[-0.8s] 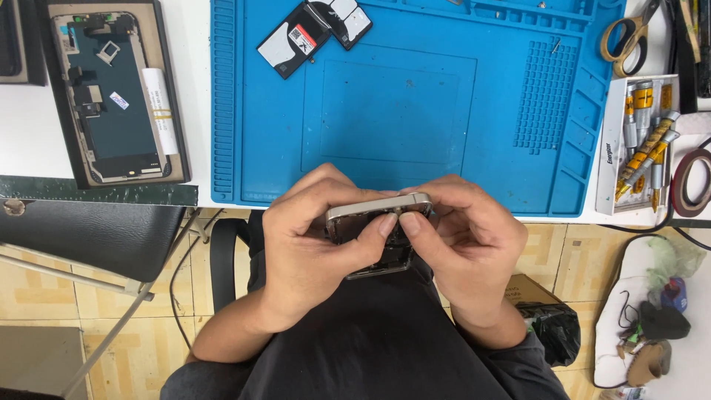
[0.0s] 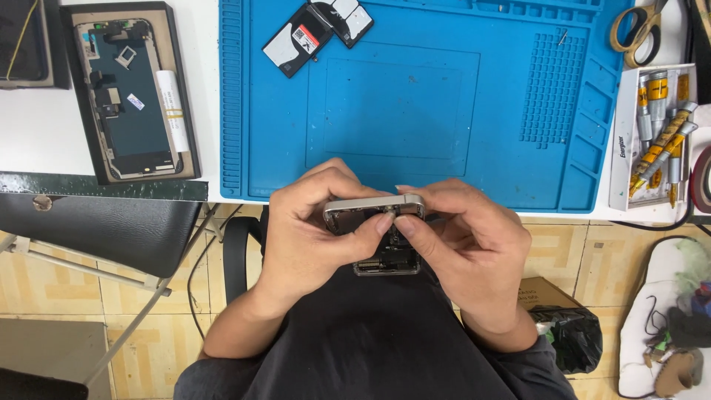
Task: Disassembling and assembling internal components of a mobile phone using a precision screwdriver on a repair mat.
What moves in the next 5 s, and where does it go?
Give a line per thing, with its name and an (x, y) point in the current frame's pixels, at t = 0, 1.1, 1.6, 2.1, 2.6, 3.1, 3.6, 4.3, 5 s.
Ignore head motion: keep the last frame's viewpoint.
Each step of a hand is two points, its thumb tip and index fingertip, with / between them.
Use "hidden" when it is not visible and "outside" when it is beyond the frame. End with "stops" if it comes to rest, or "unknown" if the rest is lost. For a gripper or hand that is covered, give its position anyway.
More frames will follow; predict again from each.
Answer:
opened silver phone chassis: (380, 233) (378, 221) (375, 216) (375, 218) (375, 218) (375, 213) (376, 211) (365, 183) (355, 175)
left hand: (392, 215)/(383, 202) (384, 204)/(378, 193) (378, 197)/(377, 172) (379, 208)/(377, 177) (373, 205)/(374, 173) (373, 198)/(374, 165) (374, 193)/(374, 161) (347, 166)/(337, 140) (326, 177)/(305, 125)
right hand: (400, 224)/(414, 202) (402, 201)/(395, 174) (399, 185)/(396, 165) (391, 190)/(400, 177) (386, 182)/(398, 178) (381, 178)/(395, 171) (380, 172)/(394, 167) (414, 192)/(406, 166) (364, 234)/(394, 127)

